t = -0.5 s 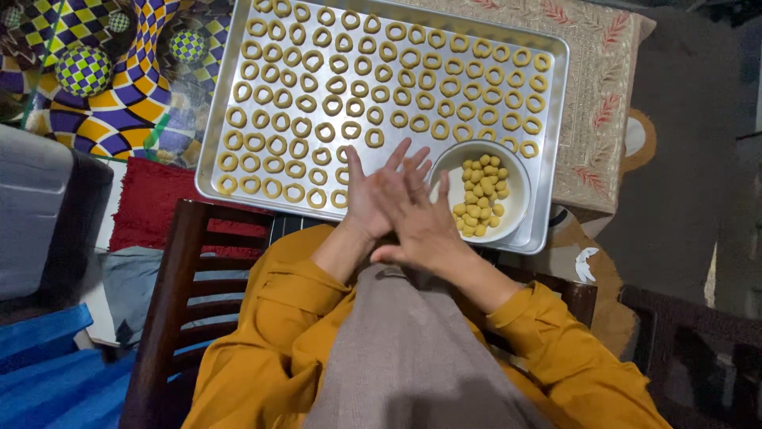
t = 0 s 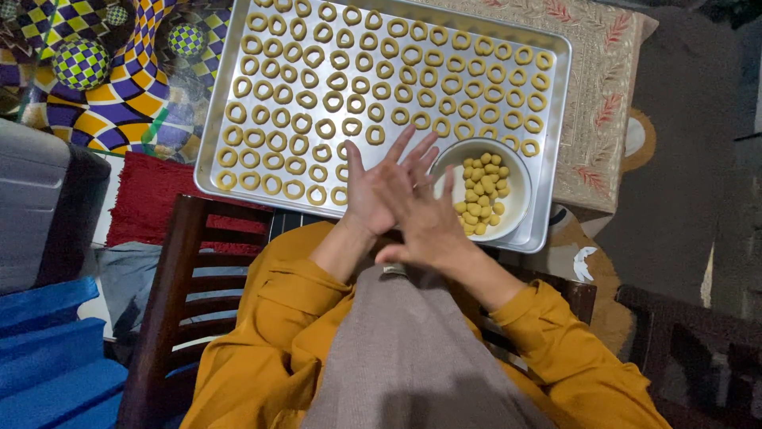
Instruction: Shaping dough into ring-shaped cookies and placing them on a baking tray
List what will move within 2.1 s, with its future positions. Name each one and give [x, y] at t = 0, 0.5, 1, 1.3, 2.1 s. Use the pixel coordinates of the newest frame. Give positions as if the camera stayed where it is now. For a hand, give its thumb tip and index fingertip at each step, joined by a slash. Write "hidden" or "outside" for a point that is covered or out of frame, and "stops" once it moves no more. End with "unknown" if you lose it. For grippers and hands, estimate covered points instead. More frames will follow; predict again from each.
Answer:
strip of yellow cookie dough: hidden hidden [404, 187] [424, 176] [402, 172]
left hand: [342, 141]/[414, 126] [343, 145]/[417, 129] [353, 142]/[425, 132] [404, 162]/[426, 164] [385, 158]/[382, 155]
right hand: [375, 266]/[377, 179] [376, 267]/[372, 185] [396, 212]/[402, 163] [421, 173]/[425, 167] [411, 179]/[420, 163]

